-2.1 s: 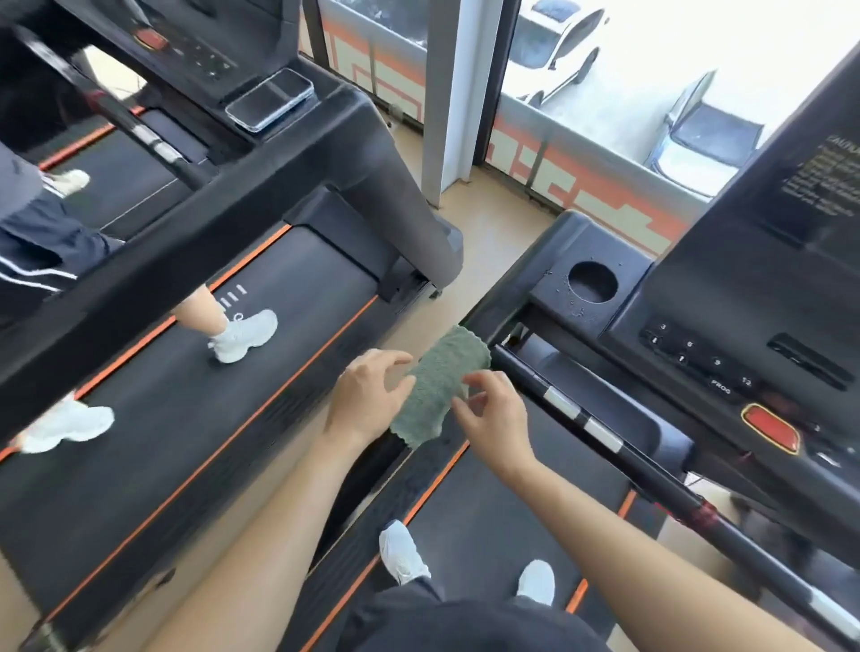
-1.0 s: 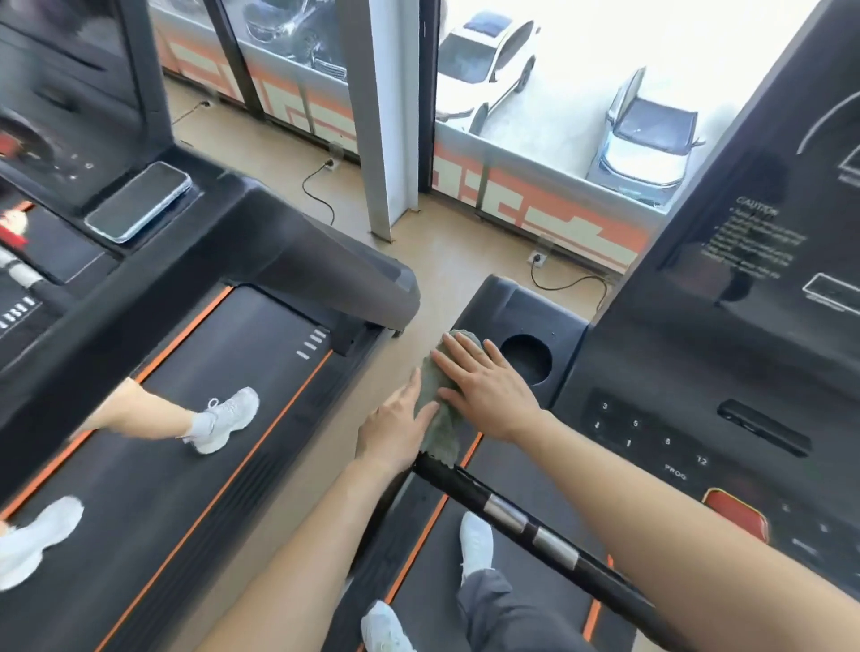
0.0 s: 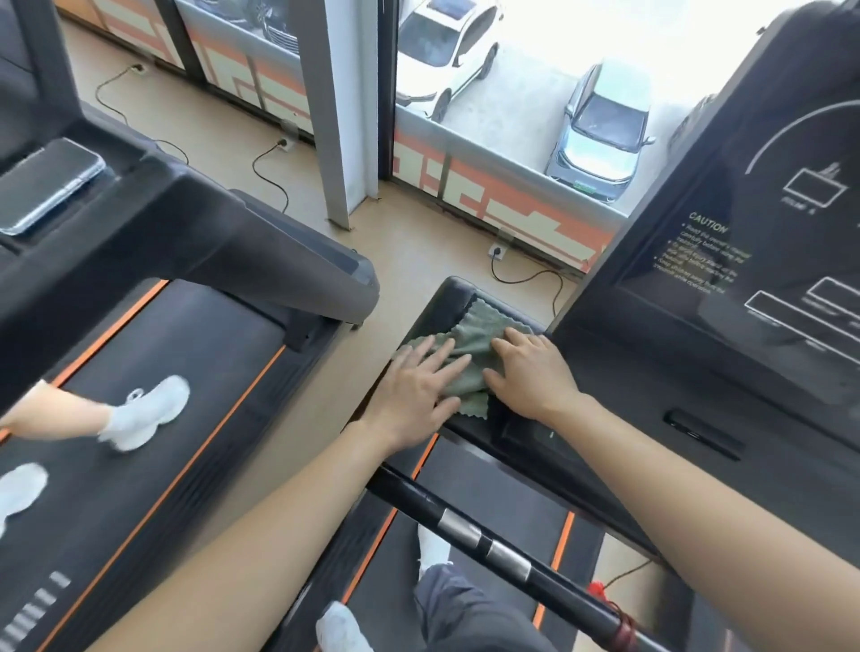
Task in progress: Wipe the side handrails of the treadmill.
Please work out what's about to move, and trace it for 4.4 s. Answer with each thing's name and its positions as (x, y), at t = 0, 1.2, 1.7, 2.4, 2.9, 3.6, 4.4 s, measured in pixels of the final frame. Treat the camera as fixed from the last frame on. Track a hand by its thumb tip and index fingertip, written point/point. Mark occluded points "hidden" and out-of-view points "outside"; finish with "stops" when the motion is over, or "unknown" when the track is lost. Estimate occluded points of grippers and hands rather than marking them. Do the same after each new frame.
green cleaning cloth: (473, 352) (483, 355) (444, 390) (454, 302) (489, 365) (476, 365) (500, 325)
left hand: (459, 394)/(469, 354) (402, 406)/(384, 366) (396, 408)/(384, 365) (393, 414)/(377, 373) stops
right hand: (482, 365)/(493, 346) (476, 387)/(473, 348) (424, 432)/(421, 386) (438, 317)/(438, 291) (475, 408)/(478, 370) (419, 402)/(437, 354) (473, 351)/(489, 310)

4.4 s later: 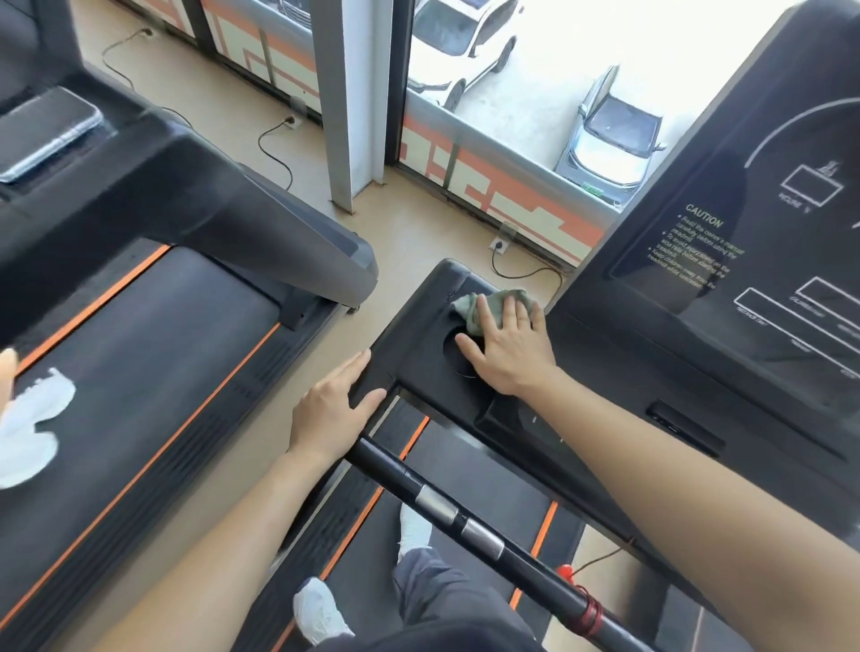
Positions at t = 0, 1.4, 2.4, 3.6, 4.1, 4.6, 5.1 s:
green cleaning cloth: (492, 309) (379, 360) (351, 418) (205, 600) (216, 590) (308, 475) (259, 542)
left hand: (379, 388)/(367, 348) (311, 395)/(318, 391) (330, 445)/(329, 409) outside/(152, 629) outside/(173, 619) (311, 527)/(269, 488) (256, 593)/(206, 561)
right hand: (463, 332)/(482, 294) (418, 361)/(401, 345) (380, 448)/(373, 423) (229, 643)/(200, 609) (261, 621)/(226, 587) (347, 482)/(313, 439) (303, 553)/(254, 518)

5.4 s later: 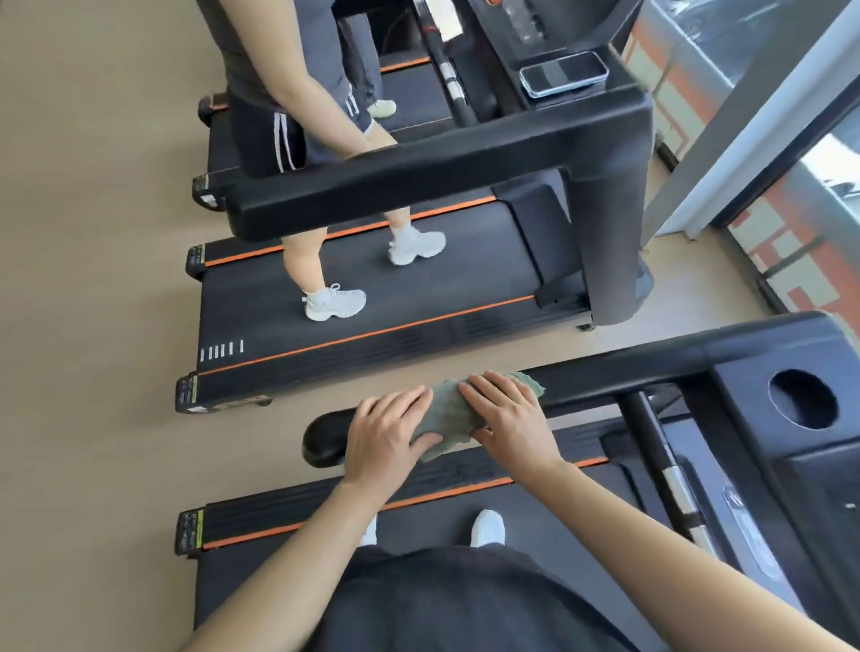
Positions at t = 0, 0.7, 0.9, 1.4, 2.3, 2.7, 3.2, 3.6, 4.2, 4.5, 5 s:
green cleaning cloth: (457, 411) (320, 440) (308, 444) (313, 432) (311, 430) (320, 424) (401, 392) (458, 381) (553, 361) (597, 346) (683, 335)
left hand: (435, 437)/(425, 395) (290, 461)/(297, 455) (277, 462)/(286, 466) (304, 449)/(314, 418) (306, 426)/(308, 424) (322, 414)/(333, 417) (397, 385)/(403, 397) (453, 381)/(462, 380) (533, 368)/(548, 367) (588, 357)/(600, 355) (665, 341)/(674, 340)
right hand: (477, 443)/(467, 392) (320, 452)/(319, 417) (317, 460)/(311, 426) (314, 444)/(323, 421) (318, 427)/(328, 414) (333, 410)/(348, 418) (413, 387)/(413, 397) (477, 377)/(463, 382) (578, 345)/(579, 359) (607, 343)/(625, 350) (691, 337)/(683, 335)

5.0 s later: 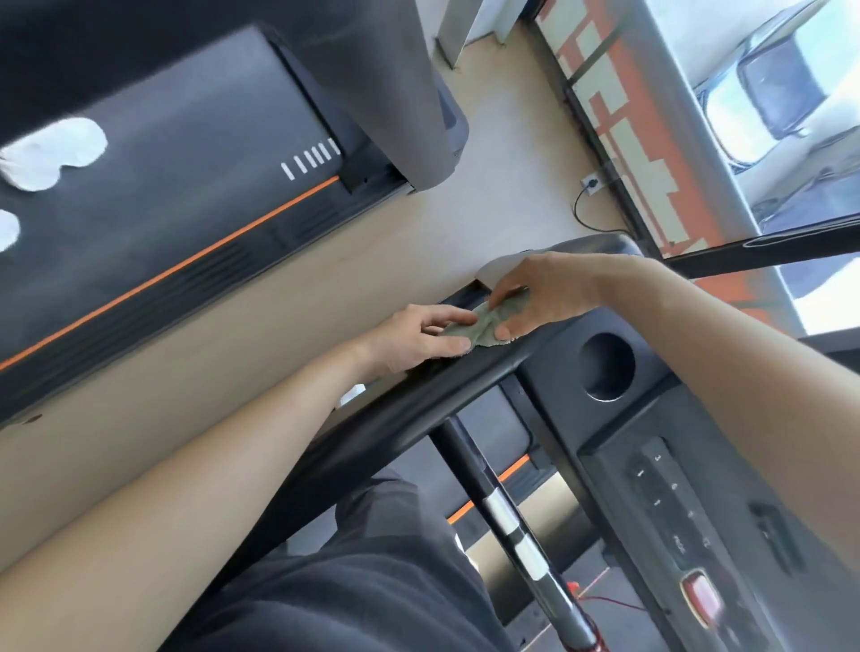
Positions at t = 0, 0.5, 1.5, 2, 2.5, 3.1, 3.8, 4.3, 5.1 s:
green cleaning cloth: (486, 321) (526, 307) (306, 509) (316, 500) (411, 441) (347, 486) outside outside (259, 543)
left hand: (467, 346)/(478, 321) (504, 330)/(513, 301) (267, 556)/(290, 493) (278, 531)/(304, 491) (375, 479)/(414, 443) (305, 530)/(348, 494) outside outside (226, 574)/(252, 516)
right hand: (494, 337)/(489, 311) (532, 326)/(529, 287) (310, 549)/(339, 495) (299, 534)/(349, 484) (388, 464)/(413, 432) (324, 521)/(356, 476) outside/(128, 636) outside (241, 587)/(294, 529)

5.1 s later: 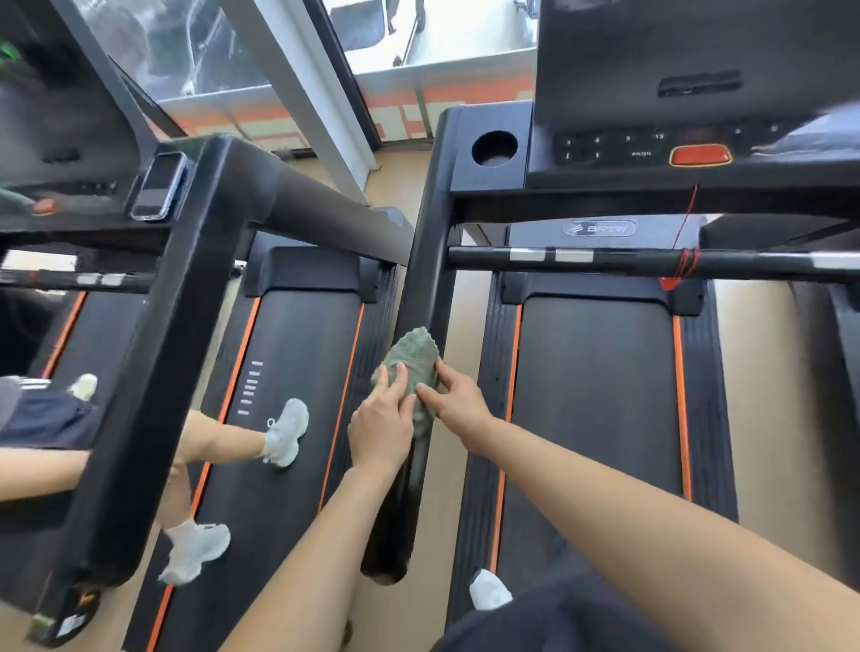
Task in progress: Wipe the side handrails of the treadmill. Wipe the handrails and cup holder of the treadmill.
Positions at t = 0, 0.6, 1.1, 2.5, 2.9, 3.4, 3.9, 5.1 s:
green cleaning cloth: (413, 368) (425, 283) (478, 246) (636, 252) (580, 256) (512, 185) (497, 139) (495, 149)
left hand: (411, 393)/(399, 363) (423, 293)/(405, 278) (467, 271)/(469, 244) (624, 261)/(630, 252) (553, 256)/(560, 250) (504, 187)/(508, 180) (507, 154)/(507, 153) (499, 171)/(497, 155)
right hand: (420, 388)/(428, 357) (436, 282)/(439, 273) (511, 238)/(501, 219) (677, 265)/(671, 261) (604, 263)/(597, 255) (538, 195)/(531, 182) (512, 166)/(524, 125) (515, 169)/(522, 122)

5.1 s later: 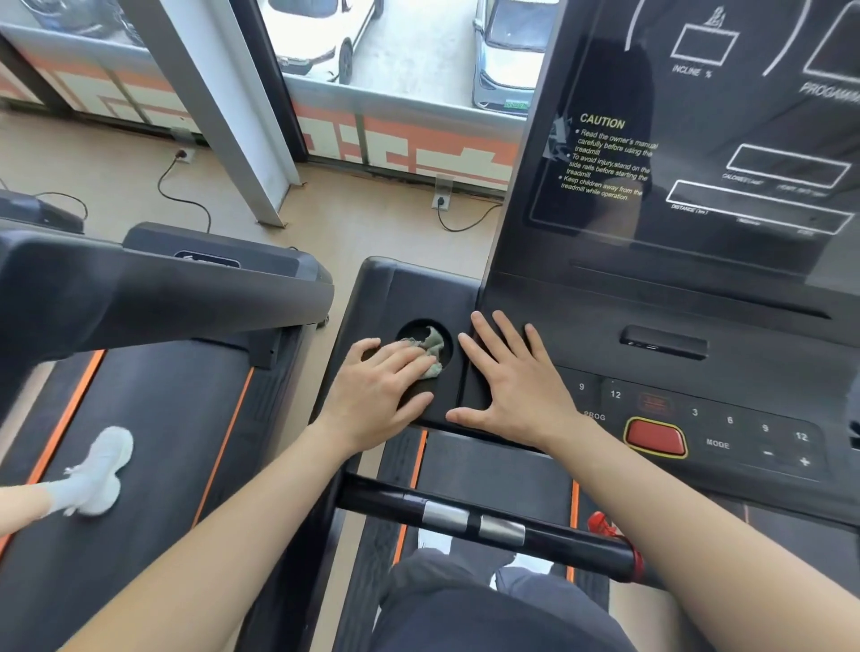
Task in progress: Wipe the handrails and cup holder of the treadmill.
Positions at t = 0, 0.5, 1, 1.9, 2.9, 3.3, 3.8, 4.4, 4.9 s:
green cleaning cloth: (426, 352) (434, 355) (396, 277) (436, 404) (388, 493) (414, 493) (516, 525) (488, 569) (401, 547)
left hand: (427, 390)/(427, 357) (430, 363)/(431, 363) (420, 303)/(416, 274) (425, 434)/(448, 426) (376, 526)/(385, 502) (398, 524)/(402, 478) (402, 526)/(403, 489) (331, 540)/(342, 483) (332, 540)/(341, 484)
right hand: (446, 407)/(464, 328) (446, 409)/(464, 327) (445, 409)/(464, 328) (463, 428)/(485, 350) (401, 534)/(380, 482) (432, 514)/(435, 500) (533, 555)/(524, 524) (508, 578)/(509, 554) (414, 564)/(395, 522)

